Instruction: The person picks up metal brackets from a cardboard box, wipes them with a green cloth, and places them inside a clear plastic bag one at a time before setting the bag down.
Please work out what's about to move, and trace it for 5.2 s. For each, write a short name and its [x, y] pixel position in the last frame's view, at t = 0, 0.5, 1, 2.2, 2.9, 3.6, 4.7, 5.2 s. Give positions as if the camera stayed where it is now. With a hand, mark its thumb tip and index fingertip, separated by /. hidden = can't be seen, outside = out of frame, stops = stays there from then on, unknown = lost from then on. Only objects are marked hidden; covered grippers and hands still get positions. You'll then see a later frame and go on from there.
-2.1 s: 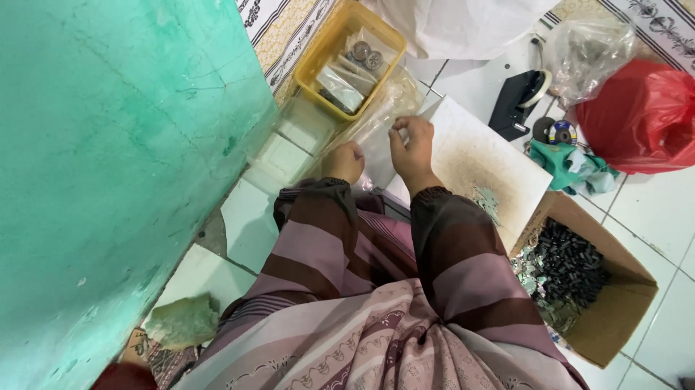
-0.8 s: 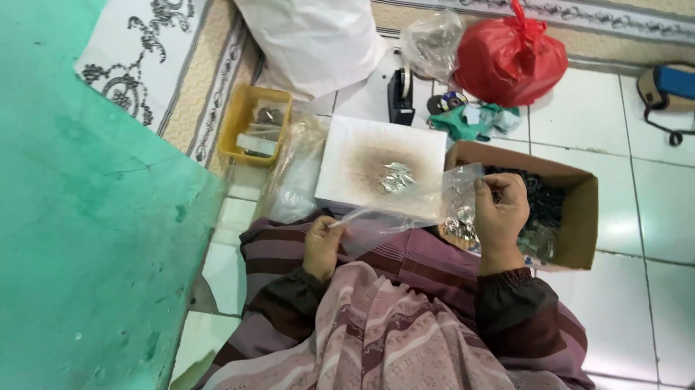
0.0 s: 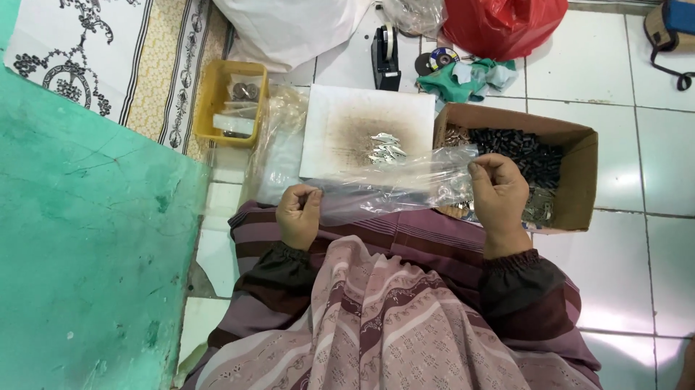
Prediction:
clear plastic bag: [393, 187] [408, 192] [399, 208] [387, 209] [368, 196] [352, 185] [370, 179] [365, 184]
left hand: [318, 189]/[318, 190] [360, 195]/[357, 180] [395, 204]/[402, 192] [392, 210]/[387, 198] [351, 201]/[369, 183] [333, 188]/[346, 170] [347, 174]/[368, 151] [344, 183]/[360, 158]
right hand: [473, 165]/[476, 161] [445, 181]/[442, 181] [408, 209]/[412, 208] [393, 228]/[389, 227] [412, 172]/[412, 167] [407, 165]/[406, 164] [395, 178]/[397, 162] [388, 181]/[395, 176]

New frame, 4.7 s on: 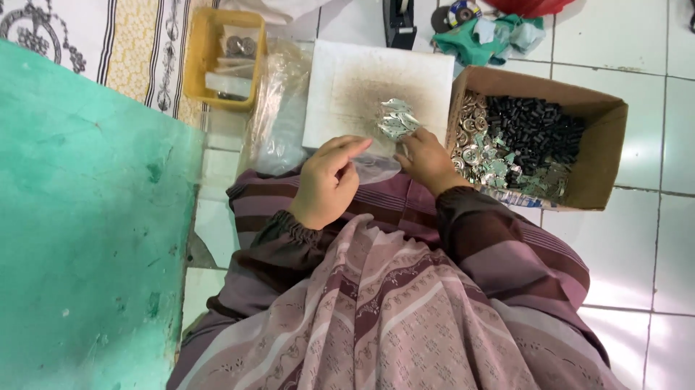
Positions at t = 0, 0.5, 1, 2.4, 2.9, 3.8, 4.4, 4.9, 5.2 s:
clear plastic bag: [375, 169] [369, 173] [376, 166] [385, 186] [383, 176] [397, 196] [388, 180] [395, 180] [394, 187]
flat metal bracket: hidden hidden hidden [412, 125] [382, 163] hidden hidden hidden hidden
left hand: [349, 161]/[373, 137] [346, 171]/[364, 144] [356, 164]/[375, 136] [367, 187]/[388, 162] [367, 167]/[387, 140] [376, 191]/[400, 168] [370, 176]/[390, 151] [377, 175]/[396, 151] [374, 184]/[398, 157]
right hand: [399, 157]/[403, 139] [391, 159]/[399, 153] [416, 150]/[388, 148] [419, 134]/[421, 133] [403, 162]/[390, 163] [416, 132]/[419, 123] [436, 128]/[431, 121] [424, 137]/[418, 125] [418, 133]/[415, 129]

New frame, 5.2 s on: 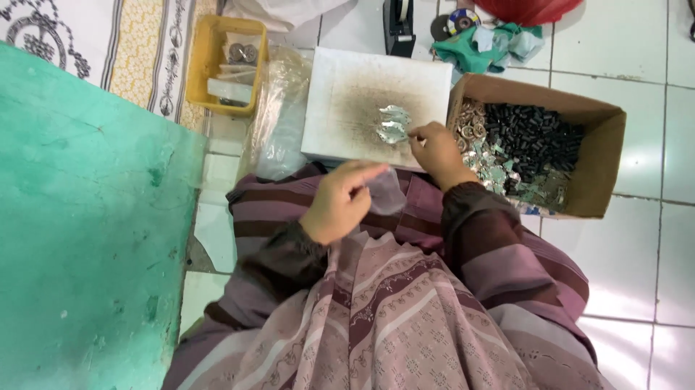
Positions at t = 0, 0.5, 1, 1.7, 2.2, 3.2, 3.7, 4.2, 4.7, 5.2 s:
clear plastic bag: [386, 192] [374, 200] [373, 204] [373, 190] [386, 196] [373, 192] [366, 184] [362, 189] [367, 191] [369, 195]
flat metal bracket: hidden hidden hidden hidden hidden [389, 134] [386, 162] hidden hidden hidden
left hand: [366, 188]/[389, 162] [356, 200]/[376, 175] [355, 203]/[376, 178] [354, 187]/[370, 161] [363, 189]/[387, 162] [354, 190]/[373, 165] [346, 177]/[364, 153] [344, 185]/[363, 159] [348, 181]/[364, 173] [354, 186]/[371, 174]
right hand: [413, 138]/[410, 134] [399, 147]/[401, 144] [391, 141]/[396, 135] [407, 137]/[398, 136] [422, 137]/[407, 132] [399, 145]/[401, 141] [418, 151]/[393, 147] [387, 186]/[361, 188] [383, 202]/[387, 200] [401, 154]/[401, 144]

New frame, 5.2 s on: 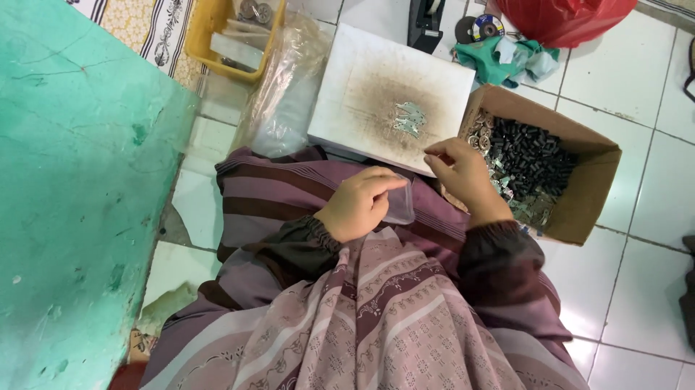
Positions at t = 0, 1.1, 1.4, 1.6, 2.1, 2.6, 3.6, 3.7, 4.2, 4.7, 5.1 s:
clear plastic bag: [399, 203] [392, 189] [400, 195] [402, 198] [399, 209] [394, 196] [420, 208] [415, 203] [414, 186] [411, 195] [410, 185]
flat metal bracket: hidden [424, 138] [410, 184] hidden hidden hidden hidden hidden hidden hidden hidden
flat metal bracket: hidden hidden hidden hidden hidden hidden hidden hidden [407, 117] [411, 121] [440, 150]
left hand: [384, 190]/[405, 181] [375, 180]/[397, 163] [384, 182]/[409, 168] [382, 190]/[405, 176] [377, 200]/[407, 184] [375, 190]/[401, 171] [393, 197]/[427, 180] [393, 193]/[422, 176] [395, 181]/[420, 165] [393, 189]/[418, 172] [390, 177]/[413, 157]
right hand: [426, 162]/[428, 152] [437, 147]/[434, 140] [427, 195]/[411, 193] [431, 182]/[419, 178] [409, 135]/[416, 124] [415, 131]/[417, 132] [458, 147]/[457, 141] [445, 138]/[443, 132] [415, 126]/[421, 117] [422, 130]/[424, 127] [469, 150]/[452, 143]

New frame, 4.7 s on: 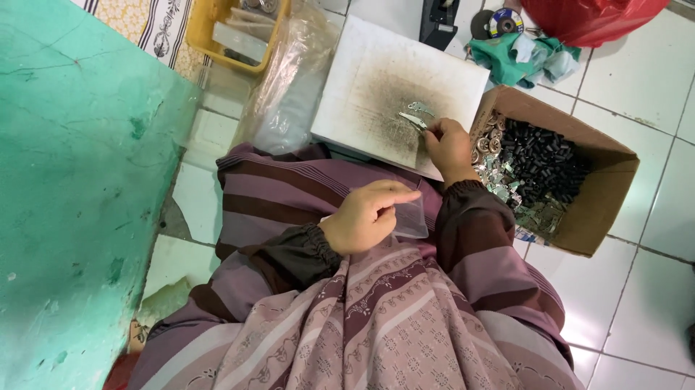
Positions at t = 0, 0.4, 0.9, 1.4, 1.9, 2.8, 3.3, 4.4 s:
clear plastic bag: [409, 217] [409, 205] [424, 228] [409, 232] [405, 225] [413, 215] [422, 228] [411, 209]
flat metal bracket: [416, 126] [443, 171] hidden hidden hidden hidden hidden hidden
left hand: [390, 208]/[417, 194] [388, 195]/[414, 177] [401, 211]/[433, 200] [389, 220]/[417, 208] [386, 214]/[414, 201] [393, 206]/[418, 188] [399, 217]/[432, 205] [393, 202]/[420, 189]
right hand: [426, 135]/[429, 133] [473, 172]/[456, 166] [457, 195]/[449, 191] [426, 137]/[429, 126] [419, 132]/[421, 129] [449, 197]/[445, 189] [434, 122]/[435, 112] [419, 118]/[421, 115]

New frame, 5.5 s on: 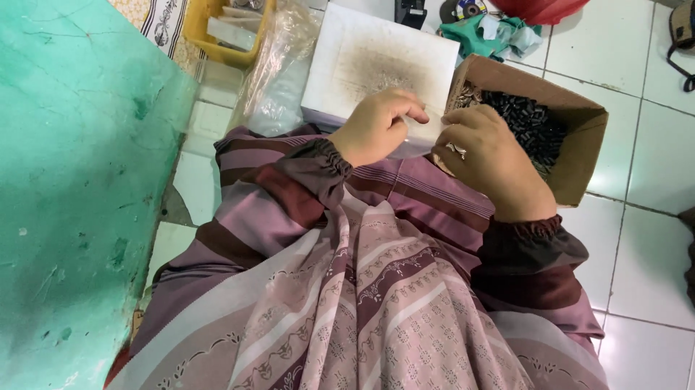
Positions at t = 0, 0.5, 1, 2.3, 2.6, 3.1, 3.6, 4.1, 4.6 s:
clear plastic bag: [421, 134] [422, 152] [439, 144] [421, 117] [431, 128] [429, 141] [432, 144] [444, 141] [457, 147]
left hand: [396, 120]/[425, 119] [417, 143]/[395, 130] [426, 149]/[413, 148] [409, 111]/[408, 106] [417, 127]/[415, 123] [406, 140]/[401, 137] [434, 118]/[445, 117] [429, 141]/[423, 139] [429, 148]/[432, 145]
right hand: [442, 149]/[445, 146] [446, 139]/[455, 142] [450, 149]/[456, 124] [430, 151]/[432, 151] [425, 150]/[435, 112] [450, 137]/[450, 133] [452, 141]/[456, 134] [473, 133]/[469, 131] [443, 158]/[455, 111]

